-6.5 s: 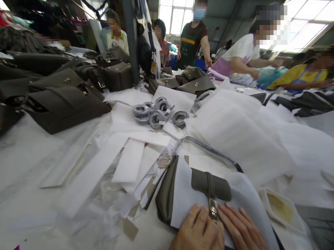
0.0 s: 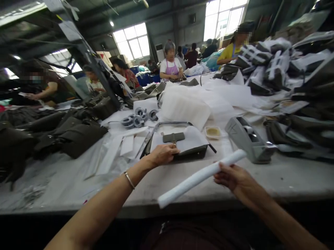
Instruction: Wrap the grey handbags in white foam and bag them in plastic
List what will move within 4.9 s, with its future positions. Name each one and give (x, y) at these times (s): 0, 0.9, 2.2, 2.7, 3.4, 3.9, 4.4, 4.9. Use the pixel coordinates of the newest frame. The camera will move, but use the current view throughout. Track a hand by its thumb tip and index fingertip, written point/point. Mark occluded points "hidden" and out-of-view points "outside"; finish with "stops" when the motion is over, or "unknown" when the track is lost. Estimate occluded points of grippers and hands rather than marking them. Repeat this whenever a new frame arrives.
grey handbag with white foam sheet: (176, 142) (175, 142) (169, 148) stops
rolled white foam tube: (202, 176) (155, 163) hidden hidden hidden hidden hidden hidden
thin white foam strip: (225, 149) (225, 149) (225, 149) (225, 149) (225, 149) (220, 153) (177, 190) (174, 157)
left hand: (172, 154)/(179, 152) (177, 157)/(180, 150) (172, 166)/(176, 158) (171, 162)/(175, 158) (170, 163)/(175, 158) (169, 162)/(176, 157) (172, 163)/(177, 157) (173, 164)/(177, 158)
right hand: (225, 164)/(219, 163) (186, 155)/(191, 156) (181, 157)/(182, 158) (201, 147)/(202, 148) (219, 137)/(220, 137) (233, 163)/(237, 166) (204, 201)/(216, 210) (182, 132)/(184, 135)

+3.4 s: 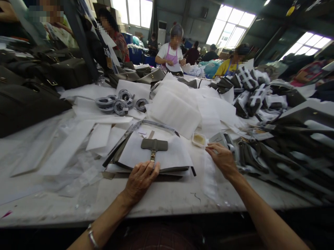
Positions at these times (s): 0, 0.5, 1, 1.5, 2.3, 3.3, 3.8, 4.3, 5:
grey handbag with white foam sheet: (154, 151) (154, 151) (155, 153) (154, 153) (152, 158) (151, 153) stops
thin white foam strip: (211, 177) (210, 172) outside (167, 175) (156, 165) (150, 149) (157, 161) (162, 167) (165, 154)
left hand: (152, 170)/(159, 165) (151, 170)/(160, 164) (153, 170)/(161, 165) (154, 171)/(161, 166) (147, 174)/(154, 168) (135, 170)/(145, 166) (148, 168)/(159, 160) (154, 172)/(164, 165) (163, 174)/(165, 170)
right hand: (206, 150)/(205, 149) (211, 177)/(213, 179) (193, 235)/(201, 242) (172, 138)/(174, 141) (187, 134)/(187, 136) (173, 151)/(171, 159) (172, 182)/(178, 192) (181, 202)/(179, 209) (167, 167)/(165, 170)

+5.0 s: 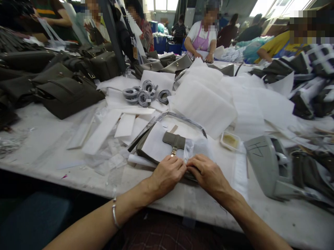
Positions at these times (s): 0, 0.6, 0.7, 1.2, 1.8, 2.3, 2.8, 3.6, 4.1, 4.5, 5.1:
thin white foam strip: (190, 154) (201, 149) (199, 156) (198, 155) (197, 162) (199, 166) (200, 157) (197, 158) (198, 163) (197, 164) (197, 175)
left hand: (183, 172)/(186, 169) (182, 170)/(188, 165) (182, 170)/(190, 163) (185, 174)/(196, 167) (185, 174)/(194, 167) (187, 175)/(195, 169) (194, 177)/(193, 174) (192, 178)/(201, 169) (197, 183)/(201, 175) (194, 180)/(200, 175) (194, 178)/(200, 175)
right hand: (189, 166)/(187, 169) (216, 156)/(213, 157) (206, 166)/(203, 167) (198, 172)/(196, 174) (186, 138)/(183, 135) (196, 154)/(193, 149) (198, 171)/(192, 170) (196, 184)/(190, 176) (197, 213)/(189, 198) (190, 205)/(184, 206) (201, 207)/(202, 216)

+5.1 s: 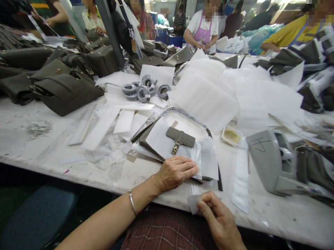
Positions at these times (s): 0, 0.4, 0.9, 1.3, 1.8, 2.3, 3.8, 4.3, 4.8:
thin white foam strip: (196, 170) (198, 170) (196, 169) (199, 162) (199, 155) (199, 155) (198, 158) stops
left hand: (194, 174)/(199, 170) (192, 176)/(198, 174) (204, 195)/(196, 178) (200, 177)/(192, 177) (192, 167)/(192, 171) (198, 177)/(200, 171) (198, 180)/(201, 172) (199, 181)/(201, 173) (201, 185)/(201, 173)
right hand: (199, 201)/(200, 210) (200, 199)/(198, 192) (199, 186)/(195, 186) (201, 159)/(203, 164) (197, 155)/(197, 160) (195, 155)/(197, 159) (296, 170)/(293, 175) (331, 199)/(330, 203) (304, 208)/(301, 216)

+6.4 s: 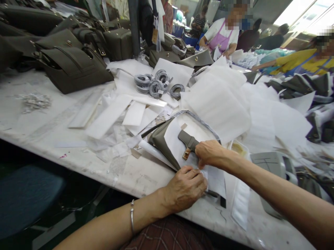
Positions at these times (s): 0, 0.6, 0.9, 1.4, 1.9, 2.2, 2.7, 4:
right hand: (197, 165)/(201, 160) (210, 171)/(213, 176) (203, 166)/(206, 163) (201, 155)/(207, 153) (213, 164)/(208, 150) (217, 184)/(203, 168) (213, 172)/(205, 161) (209, 174)/(205, 159)

